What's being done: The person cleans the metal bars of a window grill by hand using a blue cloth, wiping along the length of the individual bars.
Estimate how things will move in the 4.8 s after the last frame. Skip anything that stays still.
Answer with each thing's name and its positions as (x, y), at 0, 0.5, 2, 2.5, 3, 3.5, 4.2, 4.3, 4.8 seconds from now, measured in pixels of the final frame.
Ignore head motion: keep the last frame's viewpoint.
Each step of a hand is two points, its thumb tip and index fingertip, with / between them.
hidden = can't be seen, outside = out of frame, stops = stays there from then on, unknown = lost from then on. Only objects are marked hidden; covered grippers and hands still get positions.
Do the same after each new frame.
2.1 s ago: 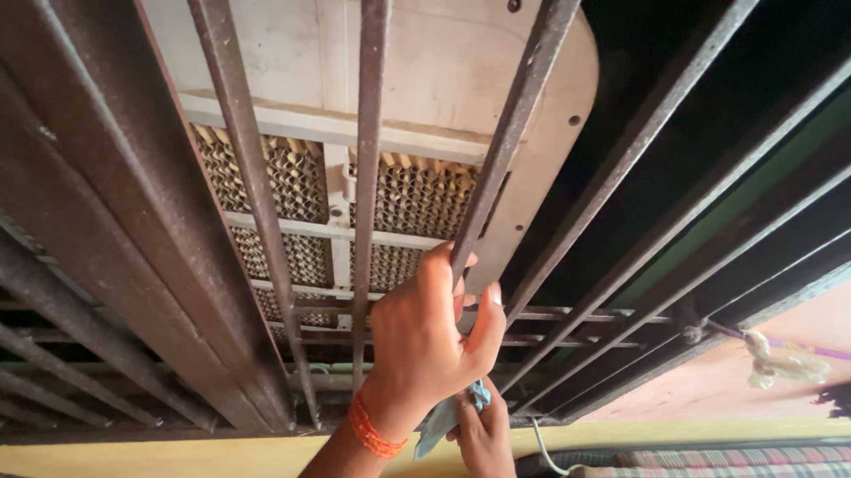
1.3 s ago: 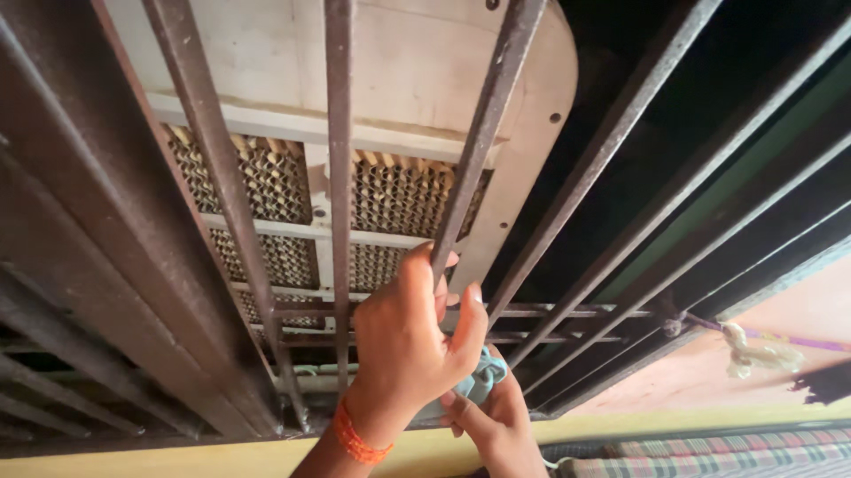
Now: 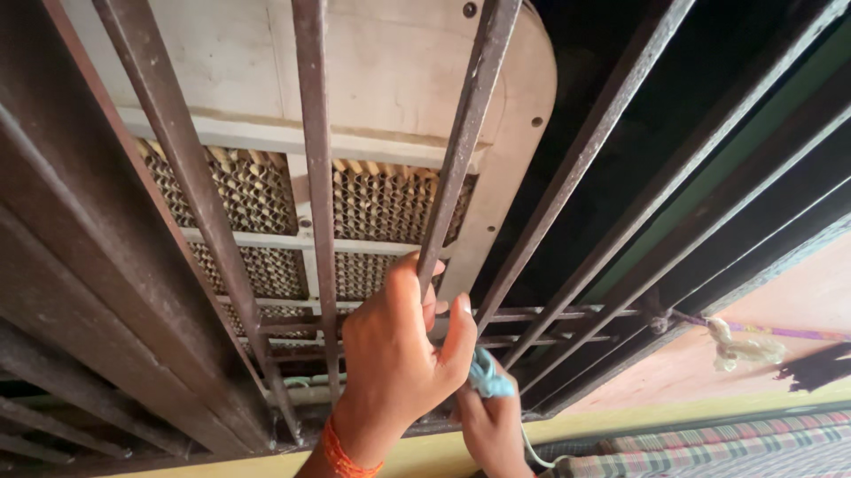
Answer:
blue cloth: (488, 377) (476, 391) (488, 380) (531, 355) (532, 352) (494, 369) (518, 388) (523, 379) (488, 328)
left hand: (464, 295)/(433, 260) (461, 296)/(437, 261) (456, 302)/(430, 266) (454, 302)/(428, 268) (455, 307)/(428, 268) (452, 310)/(426, 273) (479, 332)/(442, 274) stops
right hand: (456, 379)/(451, 363) (468, 394)/(491, 370) (471, 377)/(484, 352) (530, 386)/(550, 335) (540, 373)/(556, 326) (508, 369)/(500, 329) (522, 400)/(549, 384) (521, 390)/(541, 361) (476, 367)/(490, 333)

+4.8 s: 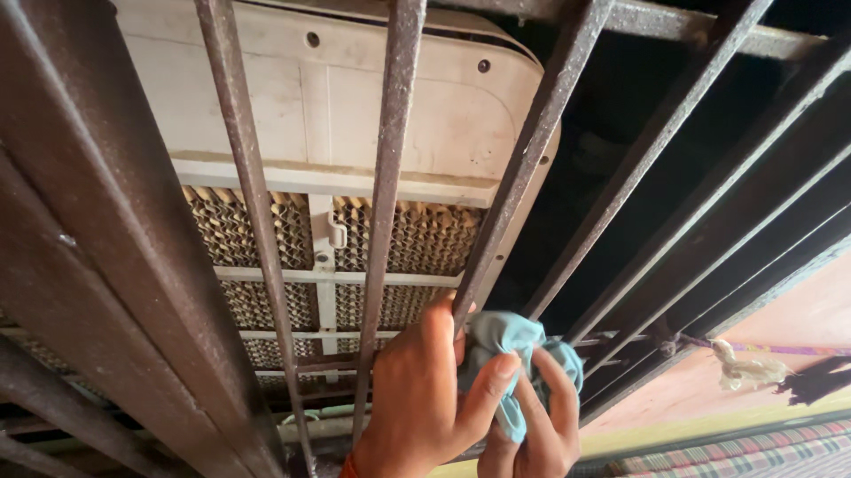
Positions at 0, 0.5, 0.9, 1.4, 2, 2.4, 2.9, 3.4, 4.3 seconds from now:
blue cloth: (516, 352) (529, 352) (537, 300) (541, 284) (529, 279) (500, 328) (491, 419) (524, 409) (502, 383)
left hand: (510, 360)/(466, 302) (506, 383)/(464, 301) (505, 389)/(459, 293) (504, 382)/(464, 300) (493, 382)/(449, 288) (505, 375)/(451, 297) (378, 424)/(320, 374) (409, 334)/(402, 283) (424, 332)/(382, 320)
right hand: (505, 390)/(518, 357) (494, 350)/(532, 342) (526, 308)/(557, 314) (528, 293)/(573, 301) (535, 291)/(566, 291) (499, 356)/(524, 339) (481, 455)/(492, 437) (533, 431)/(572, 412) (476, 398)/(496, 401)

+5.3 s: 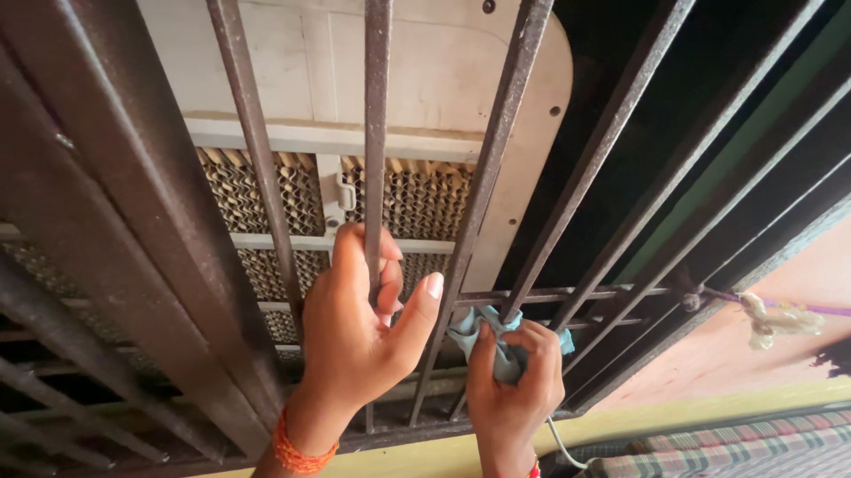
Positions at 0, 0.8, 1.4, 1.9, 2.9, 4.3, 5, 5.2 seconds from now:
blue cloth: (503, 339) (485, 365) (472, 365) (455, 396) (444, 421) (455, 448) (437, 417) (435, 418)
right hand: (488, 325)/(511, 334) (477, 361)/(499, 351) (471, 365)/(485, 362) (447, 392)/(467, 391) (441, 418)/(461, 404) (464, 471)/(451, 427) (427, 440)/(423, 393) (426, 443)/(421, 397)

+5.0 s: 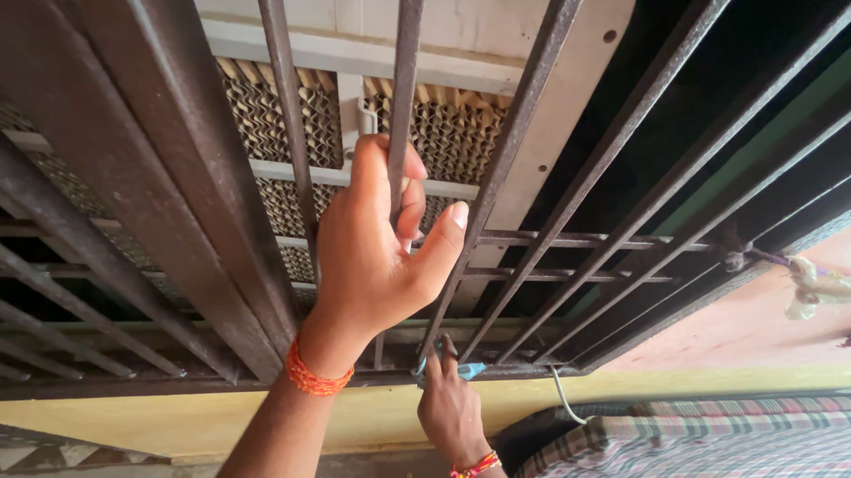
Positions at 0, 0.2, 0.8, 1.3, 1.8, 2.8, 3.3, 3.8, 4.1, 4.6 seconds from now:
blue cloth: (447, 368) (445, 368) (437, 374) (431, 376) (420, 375) (422, 366) (424, 357) (440, 315) (439, 309) (437, 297)
left hand: (460, 205)/(416, 172) (460, 205)/(416, 172) (450, 193)/(409, 170) (455, 195)/(414, 170) (454, 198)/(412, 169) (407, 204)/(425, 189) (382, 189)/(422, 178) (338, 213)/(414, 158) (327, 232)/(414, 162) (324, 230)/(407, 163)
right hand: (436, 388)/(434, 344) (435, 391)/(433, 347) (435, 406)/(428, 349) (435, 404)/(430, 346) (422, 380)/(425, 352) (412, 357)/(415, 352) (415, 345)/(416, 330) (418, 325)/(432, 288) (404, 342)/(406, 344) (414, 294)/(416, 283)

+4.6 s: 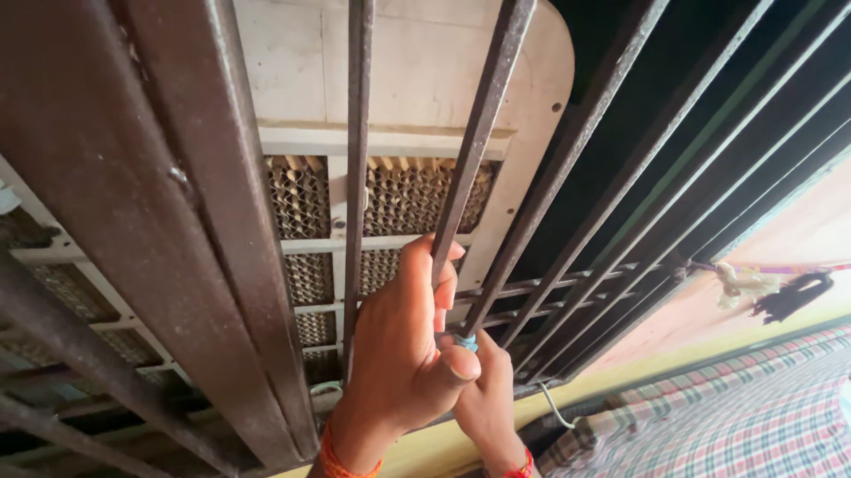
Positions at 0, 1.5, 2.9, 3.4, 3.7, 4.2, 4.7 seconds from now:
blue cloth: (467, 345) (491, 347) (490, 311) (499, 275) (486, 302) (487, 321) (487, 325)
left hand: (469, 358)/(451, 250) (488, 348)/(447, 261) (478, 357)/(448, 254) (479, 361)/(446, 257) (472, 357)/(440, 255) (475, 351)/(444, 257) (486, 359)/(448, 258)
right hand: (446, 347)/(442, 336) (478, 368)/(480, 351) (489, 328)/(505, 308) (506, 290)/(526, 266) (489, 315)/(506, 295) (479, 327)/(506, 321) (492, 337)/(506, 324)

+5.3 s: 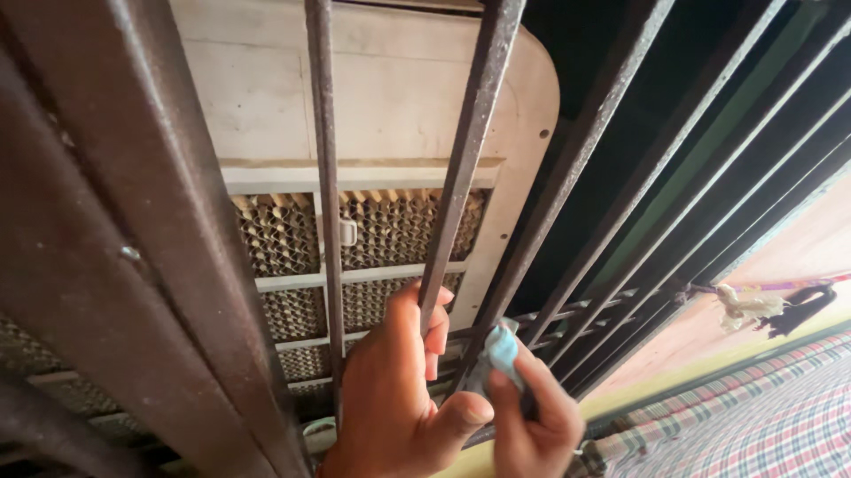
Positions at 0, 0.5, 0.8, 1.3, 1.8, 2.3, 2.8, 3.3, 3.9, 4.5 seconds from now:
blue cloth: (499, 353) (510, 359) (497, 370) (493, 363) (492, 367) (510, 407) (488, 423) (475, 446) (458, 450) (446, 454)
left hand: (476, 413)/(435, 290) (480, 406)/(438, 289) (485, 411)/(445, 289) (490, 399)/(443, 289) (515, 388)/(445, 292) (544, 403)/(467, 291) (538, 418)/(467, 290) (518, 409)/(466, 279) (516, 412)/(460, 287) (514, 439)/(458, 285)
right hand: (502, 372)/(517, 350) (518, 375)/(531, 346) (510, 393)/(513, 374) (506, 395)/(508, 362) (499, 388)/(498, 359) (502, 419)/(520, 412) (477, 430)/(482, 410) (457, 437)/(466, 425) (452, 467)/(453, 446) outside/(422, 439)

